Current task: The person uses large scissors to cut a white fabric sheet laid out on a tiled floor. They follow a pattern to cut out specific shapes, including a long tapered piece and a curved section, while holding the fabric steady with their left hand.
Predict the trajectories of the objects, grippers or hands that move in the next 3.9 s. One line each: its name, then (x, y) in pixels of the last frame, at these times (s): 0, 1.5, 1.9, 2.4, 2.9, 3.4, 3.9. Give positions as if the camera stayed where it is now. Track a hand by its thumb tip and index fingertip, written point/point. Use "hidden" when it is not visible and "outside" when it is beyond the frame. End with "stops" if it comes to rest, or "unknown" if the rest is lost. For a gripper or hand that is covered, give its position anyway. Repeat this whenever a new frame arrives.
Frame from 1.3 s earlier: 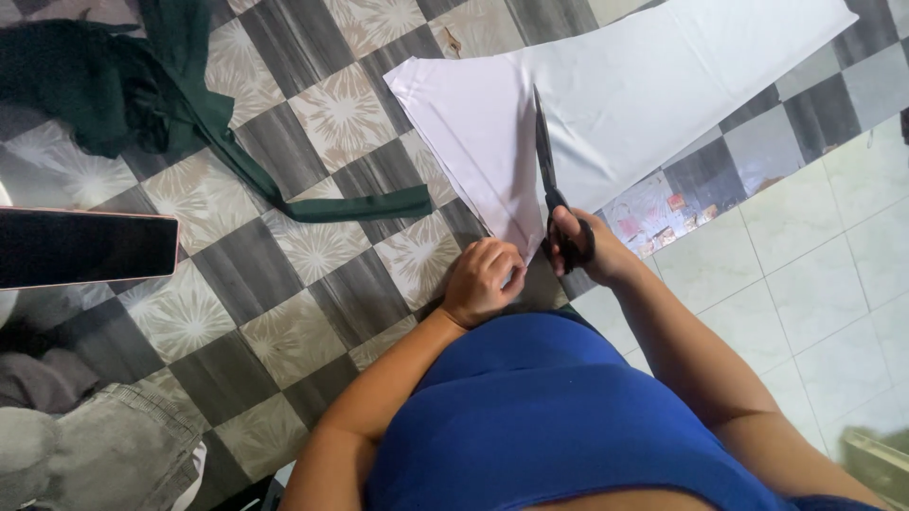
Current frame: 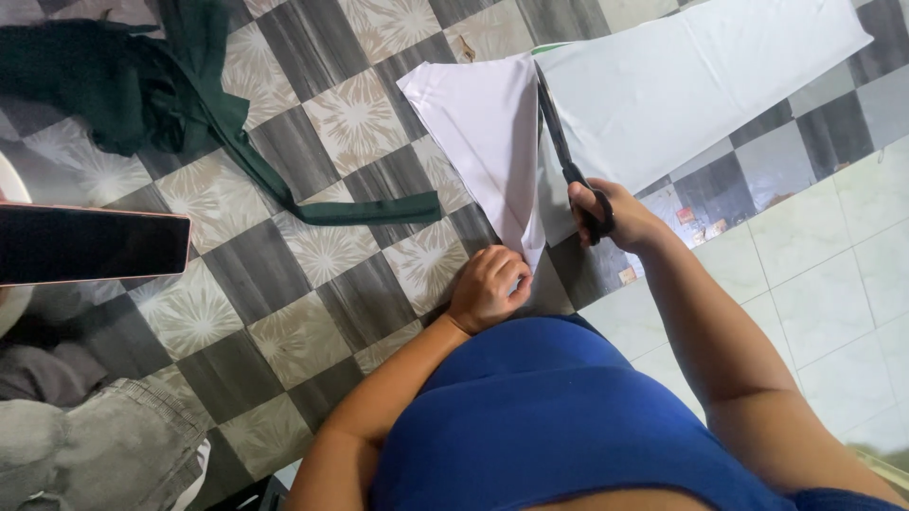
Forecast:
large black scissors: (567, 162) (566, 141) (585, 132) (686, 166) (809, 200) (874, 152) outside
small white fabric offcut: (486, 139) (490, 133) (496, 136) (507, 155) (499, 133) (466, 113) outside
left hand: (528, 274)/(522, 277) (529, 268)/(524, 271) (529, 268)/(525, 270) (511, 214)/(510, 215) (464, 141)/(458, 117) (447, 69)/(429, 63) outside
right hand: (567, 181)/(575, 209) (559, 160)/(574, 188) (577, 159)/(591, 178) (679, 205)/(669, 212) (796, 251)/(795, 243) (859, 200)/(849, 196) outside

